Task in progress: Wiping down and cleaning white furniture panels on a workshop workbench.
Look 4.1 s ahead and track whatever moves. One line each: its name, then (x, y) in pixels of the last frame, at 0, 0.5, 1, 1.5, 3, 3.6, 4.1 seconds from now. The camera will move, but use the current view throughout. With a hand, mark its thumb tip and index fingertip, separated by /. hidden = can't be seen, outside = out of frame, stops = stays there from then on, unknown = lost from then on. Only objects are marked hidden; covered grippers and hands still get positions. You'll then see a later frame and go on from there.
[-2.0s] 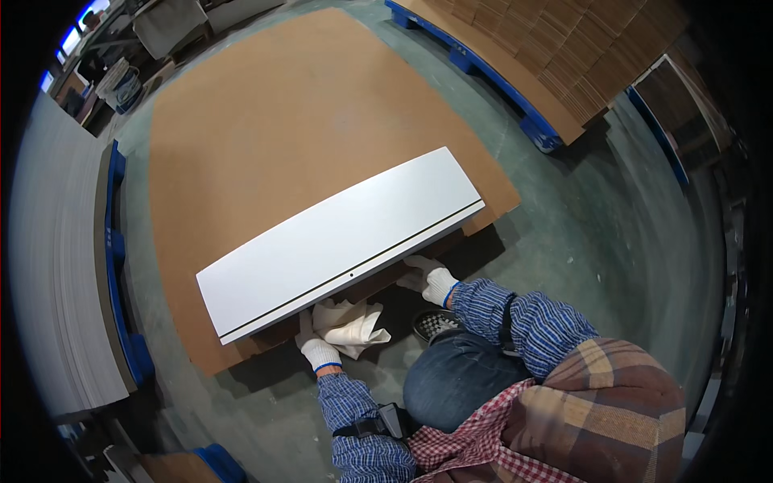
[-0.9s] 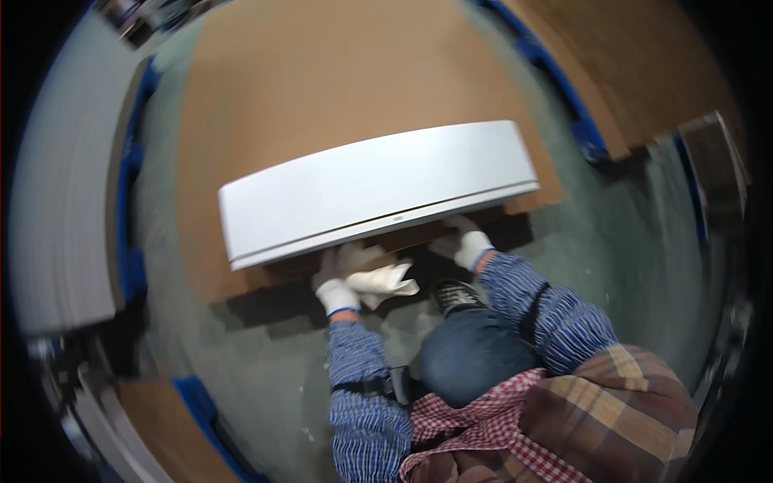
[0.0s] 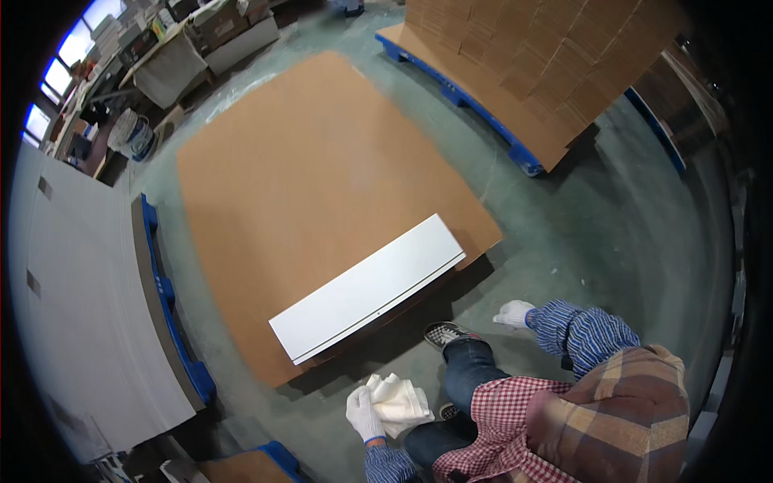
cream wiping cloth: (400, 402) (547, 452) (693, 216) (647, 46) outside outside outside
left hand: (363, 390)/(365, 389) (526, 449)/(503, 414) (690, 202)/(671, 206) (667, 65)/(650, 59) outside outside outside
right hand: (491, 322)/(503, 323) (581, 427)/(539, 417) (704, 198)/(685, 179) (682, 87)/(654, 75) outside outside outside

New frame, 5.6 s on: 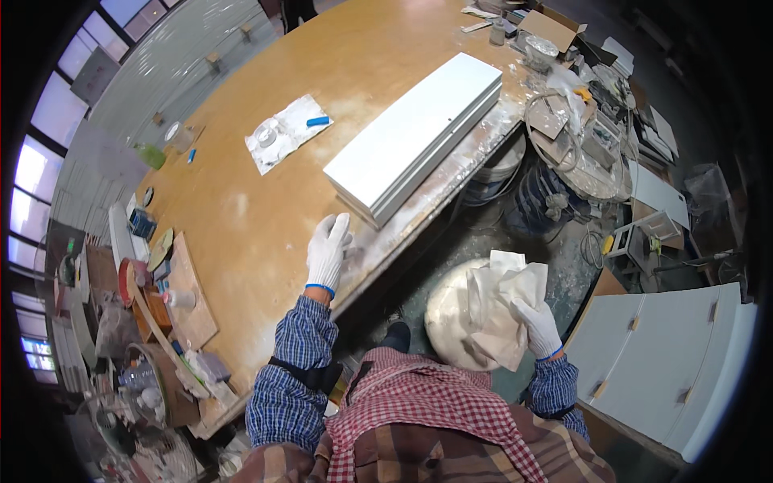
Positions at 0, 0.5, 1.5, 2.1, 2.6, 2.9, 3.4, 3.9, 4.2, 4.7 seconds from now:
cream wiping cloth: (501, 304) (487, 274) (485, 79) (463, 102) (429, 154) (431, 155) (433, 170) (439, 169) (439, 167) (444, 189)
left hand: (342, 216)/(338, 218) (356, 183)/(365, 202) (356, 209)/(351, 213) (376, 177)/(337, 160) (410, 181)/(392, 174) (407, 181)/(396, 171) (430, 162)/(424, 153) (411, 155)/(397, 145) (423, 166)/(418, 161) (434, 158)/(425, 158)
right hand: (513, 302)/(511, 287) (501, 267)/(499, 258) (501, 71)/(495, 74) (478, 92)/(461, 92) (454, 122)/(430, 124) (459, 129)/(439, 129) (481, 196)/(457, 127) (453, 162)/(438, 152) (469, 154)/(447, 160) (485, 140)/(431, 156)

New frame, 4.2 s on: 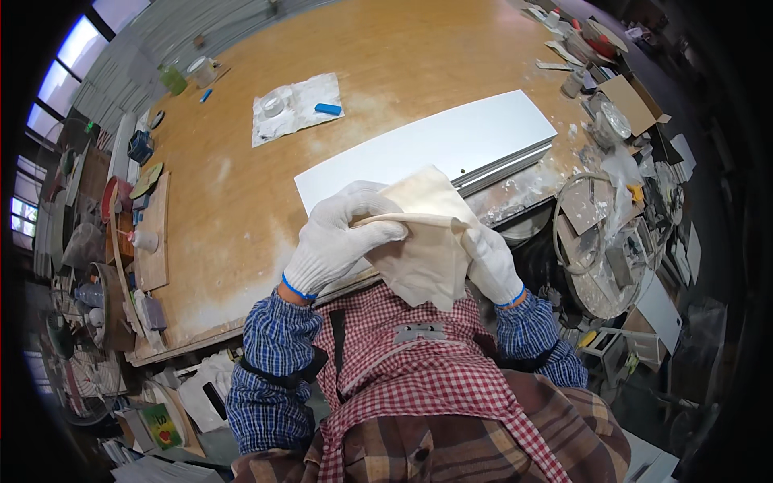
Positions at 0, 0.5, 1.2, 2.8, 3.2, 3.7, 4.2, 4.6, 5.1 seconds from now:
cream wiping cloth: (422, 235) (411, 270) (470, 126) (662, 181) (482, 114) (530, 124) (520, 130) (516, 130) (526, 124)
left hand: (397, 233)/(396, 221) (413, 231)/(405, 222) (336, 182)/(311, 159) (322, 190)/(323, 163) (331, 205)/(305, 187) (331, 206)/(304, 186) (325, 217)/(296, 195) (311, 217)/(295, 205) (298, 250)/(279, 232)
right hand: (467, 233)/(443, 222) (489, 235)/(424, 212) (483, 155)/(477, 130) (662, 163)/(655, 163) (483, 133)/(466, 108) (498, 124)/(497, 102) (488, 135)/(489, 108) (484, 134)/(488, 111) (497, 120)/(504, 99)

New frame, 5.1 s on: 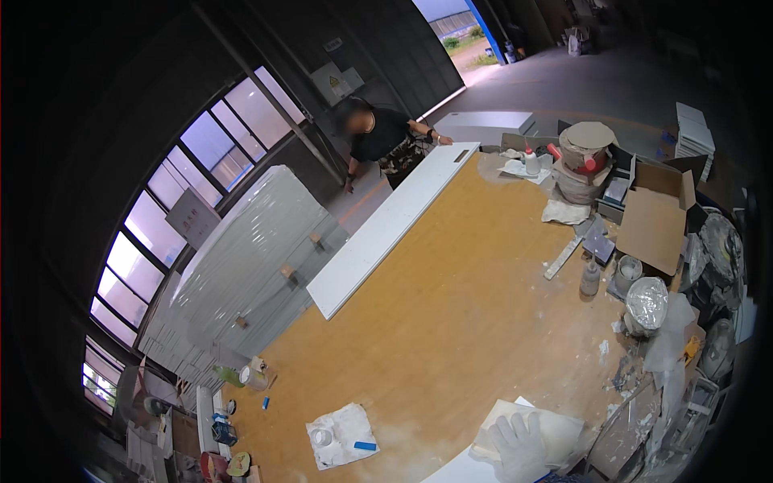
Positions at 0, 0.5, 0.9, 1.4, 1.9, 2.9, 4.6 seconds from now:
cream wiping cloth: (529, 435) (523, 424) (520, 419) (517, 429) (569, 408) (538, 411) outside
stack of white panels: (471, 467) (471, 467) (471, 467) (471, 467) (463, 475) outside outside
right hand: (496, 450)/(501, 421) (517, 410)/(523, 381) (495, 397)/(498, 370) (488, 445)/(484, 420) (553, 390)/(555, 388) (531, 409)/(528, 396) outside

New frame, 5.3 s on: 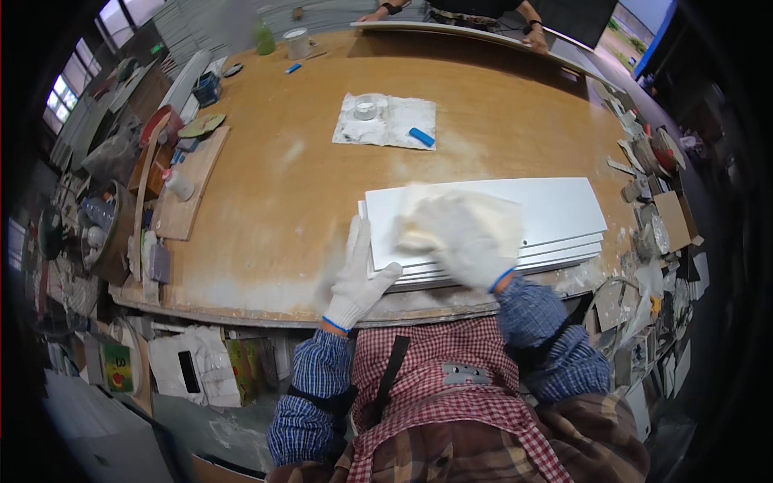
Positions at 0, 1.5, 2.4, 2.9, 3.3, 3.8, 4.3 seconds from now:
cream wiping cloth: (459, 221) (512, 190) (528, 197) (448, 221) (454, 239) (476, 252) (491, 265)
left hand: (394, 269)/(362, 222) (387, 272)/(352, 223) (401, 282)/(360, 228) (398, 261)/(352, 208) (418, 206)/(416, 194) (474, 236)/(429, 187) (442, 226)/(447, 198)
right hand: (430, 248)/(416, 222) (483, 206)/(480, 175) (544, 215)/(527, 190) (480, 206)/(459, 195) (520, 214)/(478, 200) (519, 207)/(485, 207) (550, 159)/(528, 164)

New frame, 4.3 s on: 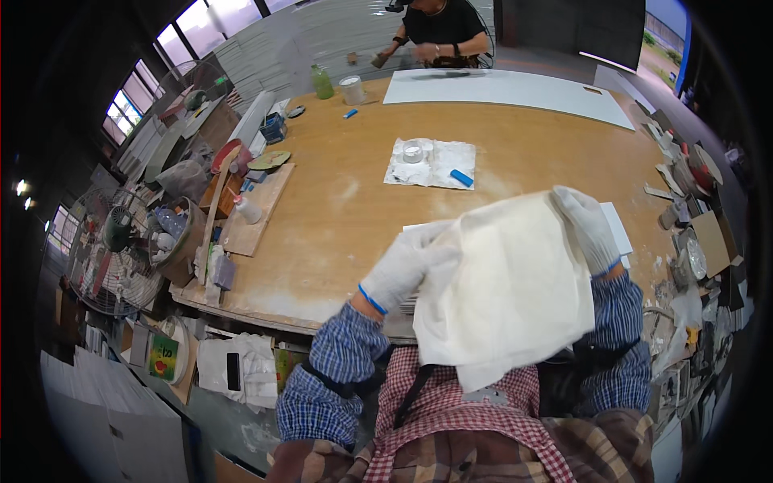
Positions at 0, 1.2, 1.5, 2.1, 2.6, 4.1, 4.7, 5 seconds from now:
cream wiping cloth: (505, 287) (502, 251) (501, 257) (525, 269) (478, 241) (481, 258) (490, 253) (497, 251)
left hand: (457, 250)/(467, 228) (545, 275)/(541, 254) (530, 267)/(529, 252) (521, 224)/(523, 218) (450, 164)/(453, 161) (385, 218)/(375, 213) (461, 313)/(477, 292) (448, 304)/(459, 288)
right hand: (559, 188)/(545, 195) (572, 273)/(568, 265) (571, 287)/(570, 290) (564, 280)/(569, 277) (535, 299)/(525, 302) (588, 269)/(584, 279) (579, 292)/(583, 267) (591, 274)/(585, 257)

